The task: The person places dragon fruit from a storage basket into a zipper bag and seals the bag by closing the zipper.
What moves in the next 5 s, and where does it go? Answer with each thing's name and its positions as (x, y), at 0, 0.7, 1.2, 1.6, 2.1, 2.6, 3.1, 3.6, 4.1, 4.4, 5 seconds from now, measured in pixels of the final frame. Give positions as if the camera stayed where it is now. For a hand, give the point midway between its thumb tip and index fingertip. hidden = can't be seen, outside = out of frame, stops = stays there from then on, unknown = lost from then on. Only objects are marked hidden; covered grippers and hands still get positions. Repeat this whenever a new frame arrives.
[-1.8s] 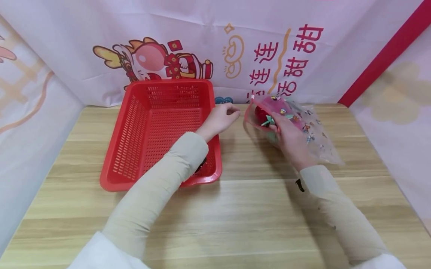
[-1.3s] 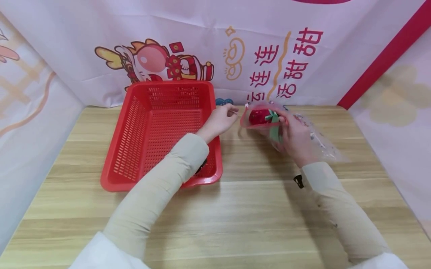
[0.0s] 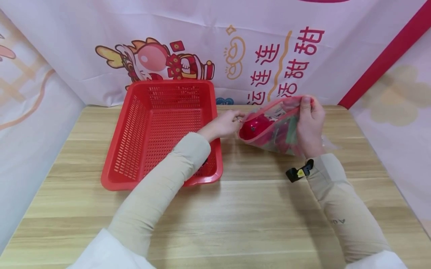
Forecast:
clear zipper bag with dragon fruit: (279, 128) (281, 124) (279, 120) (279, 120) (280, 117) (281, 113) (283, 113) (281, 114) (275, 116) (276, 117) (273, 119)
left hand: (241, 118) (241, 121) (236, 114) (236, 114) (236, 111) (237, 93) (236, 81) (234, 81) (235, 85) (239, 90) (238, 88)
right hand: (296, 97) (307, 85) (313, 86) (303, 93) (309, 92) (333, 86) (341, 79) (333, 81) (314, 89) (311, 91) (305, 87)

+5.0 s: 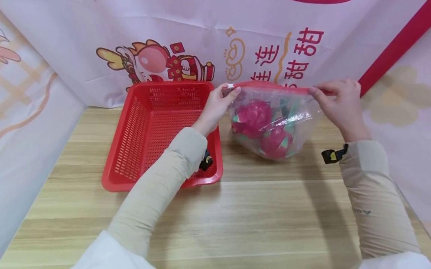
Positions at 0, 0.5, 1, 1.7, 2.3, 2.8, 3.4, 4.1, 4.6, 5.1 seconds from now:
clear zipper bag with dragon fruit: (273, 120) (267, 120) (267, 120) (265, 124) stops
left hand: (237, 89) (238, 88) (237, 85) (235, 85) (237, 85) (236, 84) (231, 84) (246, 91) (239, 85) (233, 79)
right hand: (304, 88) (274, 92) (254, 90) (250, 97) (239, 96) (236, 98) (244, 98) (246, 99) (248, 100) (260, 96)

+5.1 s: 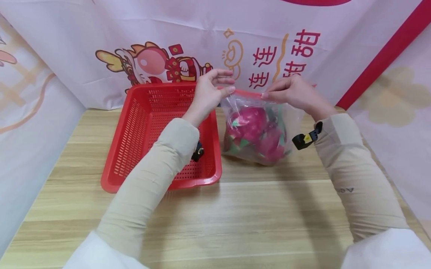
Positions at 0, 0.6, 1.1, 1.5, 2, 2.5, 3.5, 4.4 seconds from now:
left hand: (231, 80) (235, 83) (249, 92) (246, 91) (243, 91) (242, 90) (240, 93) (242, 95)
right hand: (258, 97) (262, 96) (262, 98) (259, 98) (258, 98) (263, 98) (275, 100) (274, 100)

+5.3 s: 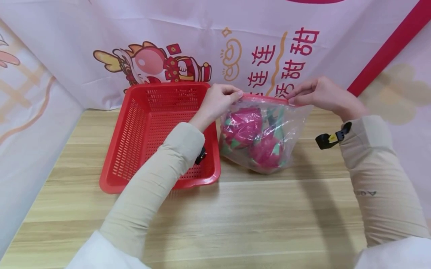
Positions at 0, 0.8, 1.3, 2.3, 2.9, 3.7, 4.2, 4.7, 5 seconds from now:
left hand: (239, 94) (239, 93) (238, 93) (234, 95) (228, 102) (234, 114) (232, 115) (232, 119) (233, 119)
right hand: (282, 99) (289, 98) (301, 96) (304, 92) (297, 97) (278, 107) (277, 119) (269, 123) (267, 127)

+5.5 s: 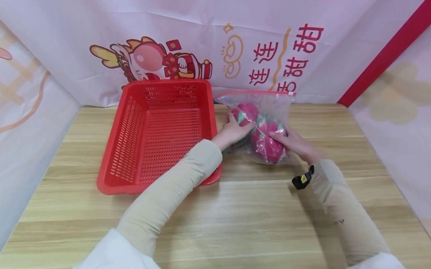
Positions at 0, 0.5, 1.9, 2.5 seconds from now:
clear zipper bag with dragon fruit: (257, 127) (256, 127) (276, 112) hidden
left hand: (237, 117) (239, 115) (259, 103) unknown
right hand: (269, 123) (269, 121) (293, 109) unknown

